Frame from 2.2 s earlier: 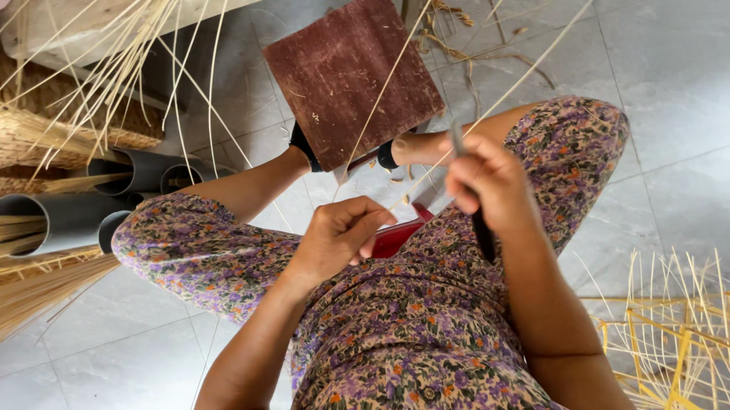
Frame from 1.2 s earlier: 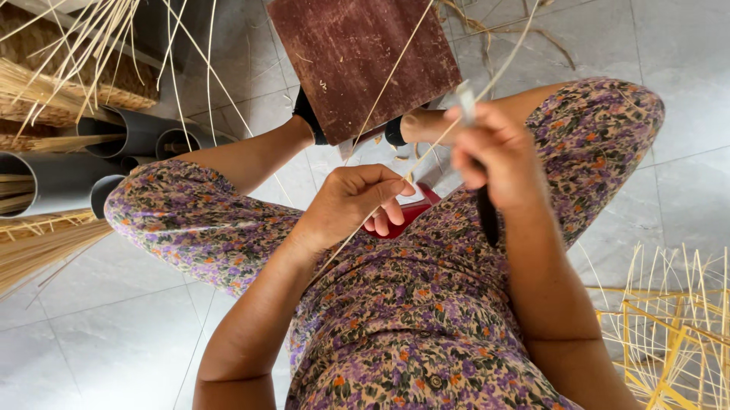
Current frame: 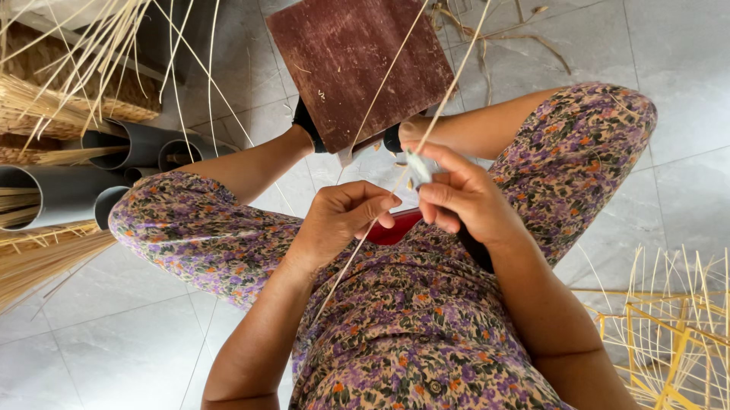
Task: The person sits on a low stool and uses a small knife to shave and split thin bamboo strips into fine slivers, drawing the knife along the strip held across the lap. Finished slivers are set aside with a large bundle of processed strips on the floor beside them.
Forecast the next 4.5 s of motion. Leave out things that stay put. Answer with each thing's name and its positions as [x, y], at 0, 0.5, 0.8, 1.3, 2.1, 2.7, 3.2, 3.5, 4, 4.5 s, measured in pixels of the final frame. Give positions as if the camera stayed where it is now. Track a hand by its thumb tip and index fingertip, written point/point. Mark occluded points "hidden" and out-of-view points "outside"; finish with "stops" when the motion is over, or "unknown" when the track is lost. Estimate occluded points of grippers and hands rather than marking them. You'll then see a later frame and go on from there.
small knife with black handle: [447, 210] [452, 197] [447, 188] [460, 188] [441, 210] [501, 159] [579, 71] outside outside outside
long thin bamboo strip: [422, 143] [420, 117] [426, 115] [423, 115] [434, 132] [485, 125] [500, 78] outside outside hidden
left hand: [385, 200]/[395, 201] [381, 199]/[392, 205] [384, 202]/[393, 208] [380, 206]/[390, 213] [390, 215]/[397, 222] [353, 274]/[365, 274] [323, 237]/[335, 239] [228, 128]/[241, 117] outside outside
right hand: [425, 189]/[410, 149] [443, 163]/[429, 114] [449, 141]/[435, 93] [459, 142]/[445, 102] [428, 183]/[408, 155] [503, 111]/[495, 98] outside outside outside outside

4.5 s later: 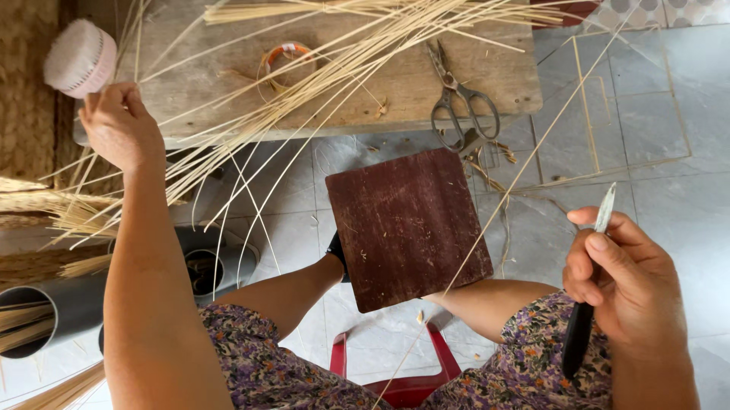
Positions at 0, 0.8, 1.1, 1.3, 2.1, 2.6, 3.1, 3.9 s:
small knife with black handle: [587, 281] [579, 283] [586, 287] [584, 290] [574, 358] outside outside outside
long thin bamboo strip: hidden hidden [361, 49] [373, 36] [486, 207] [529, 328] outside [610, 378]
left hand: [130, 89]/[131, 83] [316, 117]/[308, 108] [311, 92]/[301, 92] [296, 72]/[287, 74] [322, 343]/[324, 344] outside outside outside
right hand: [598, 239]/[576, 218] [579, 239]/[559, 223] [585, 238]/[566, 223] [584, 243]/[565, 225] [579, 321]/[547, 259] outside/[602, 354] outside outside

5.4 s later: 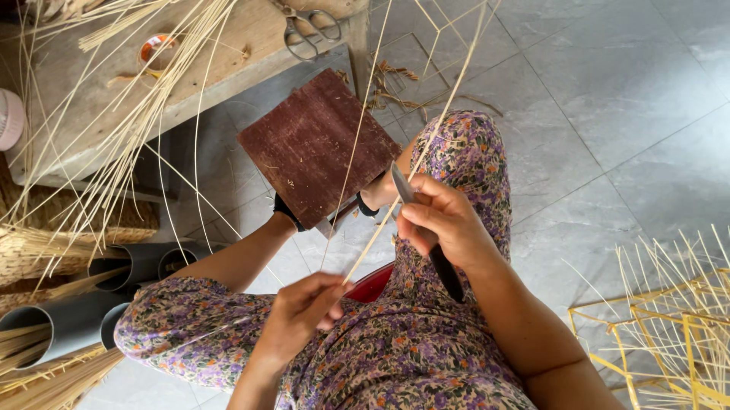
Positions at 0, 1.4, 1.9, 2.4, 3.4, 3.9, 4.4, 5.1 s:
small knife with black handle: [425, 232] [480, 209] [493, 200] [568, 167] [419, 234] [417, 239] [419, 241] [471, 198]
long thin bamboo strip: [424, 155] [459, 167] [469, 165] [454, 198] [399, 187] [402, 186] [413, 176] [435, 174]
left hand: [336, 291]/[348, 289] [263, 341]/[281, 325] [307, 313]/[324, 310] [292, 321]/[307, 320] [334, 281]/[348, 277] [345, 273]/[356, 268] [366, 231]/[366, 228] [242, 251]/[255, 250]
right hand: [406, 205]/[393, 196] [465, 174]/[461, 168] [476, 169]/[476, 154] [570, 137]/[580, 126] [399, 218]/[386, 194] [403, 218]/[385, 186] [400, 221]/[381, 200] [475, 169]/[463, 151]

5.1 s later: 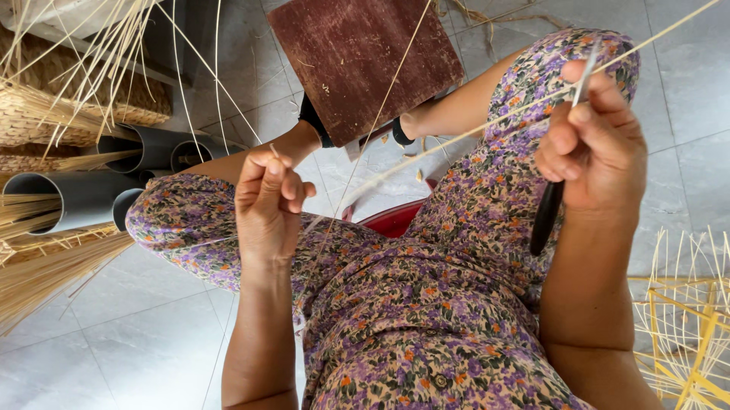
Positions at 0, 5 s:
small knife with black handle: [565, 148] [656, 60]
long thin bamboo strip: [525, 108] [497, 109]
left hand: [271, 161]/[286, 162] [162, 21]/[170, 22]
right hand: [584, 110]/[578, 82] outside

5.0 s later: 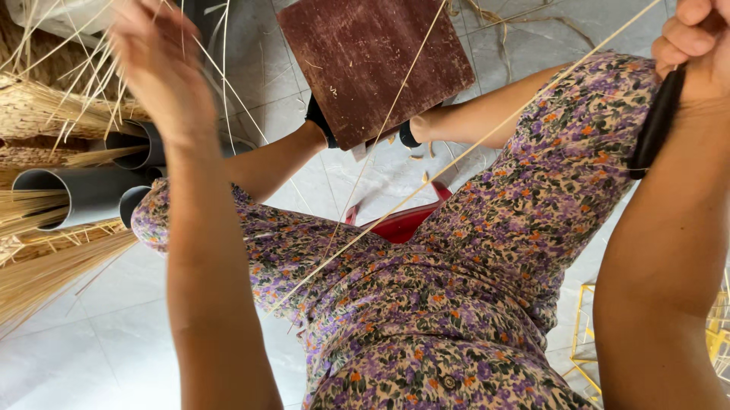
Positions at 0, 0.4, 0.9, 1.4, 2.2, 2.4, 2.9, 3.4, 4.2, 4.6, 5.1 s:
small knife with black handle: [675, 77] [666, 74] [657, 68] [654, 70] [530, 161] [527, 163] [576, 141] [491, 169] [483, 181] [516, 153] [471, 182]
long thin bamboo strip: [508, 120] [506, 116] [536, 81] [548, 71] [528, 68] [531, 68] [520, 103] [480, 106] [480, 109] [492, 109] [471, 106]
left hand: [170, 27]/[178, 28] [291, 101]/[286, 71] [527, 114]/[522, 85] [506, 104]/[495, 104] [494, 94]/[487, 95] [491, 105]/[484, 108] [380, 196]/[391, 186] [396, 196]/[413, 193] [390, 208]/[406, 204] [377, 209]/[394, 207] [387, 195]/[400, 192]
right hand: outside/[710, 1] outside/[703, 15] outside/[689, 11] outside/[682, 19] [520, 118]/[500, 77] [521, 122]/[500, 82] [594, 83]/[584, 34] [475, 136]/[463, 112] [461, 152]/[450, 133] [493, 121]/[484, 103] [443, 156]/[432, 139]

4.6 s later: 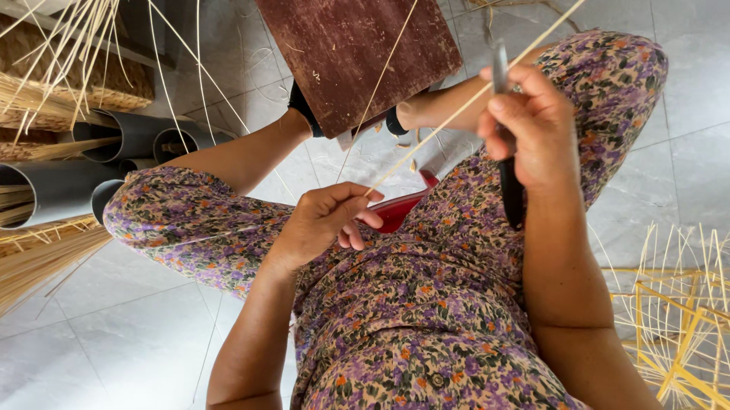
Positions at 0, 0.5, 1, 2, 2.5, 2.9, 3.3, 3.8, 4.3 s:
small knife with black handle: [506, 137] [461, 167] [448, 178] [482, 156] [609, 33] outside [464, 30] [460, 29] [449, 45]
long thin bamboo strip: [481, 91] [460, 87] [458, 76] [484, 69] [487, 20] outside outside [396, 22] [460, 42]
left hand: [365, 198]/[382, 195] [374, 183]/[388, 180] [375, 177]/[391, 173] [332, 231]/[351, 227] [311, 209]/[326, 199] [329, 156]/[339, 152] [324, 161]/[333, 164] [308, 211]/[323, 215] [305, 281]/[311, 283]
right hand: [483, 104]/[474, 85] [432, 141]/[420, 124] [419, 151]/[407, 135] [469, 107]/[461, 86] outside outside outside outside outside

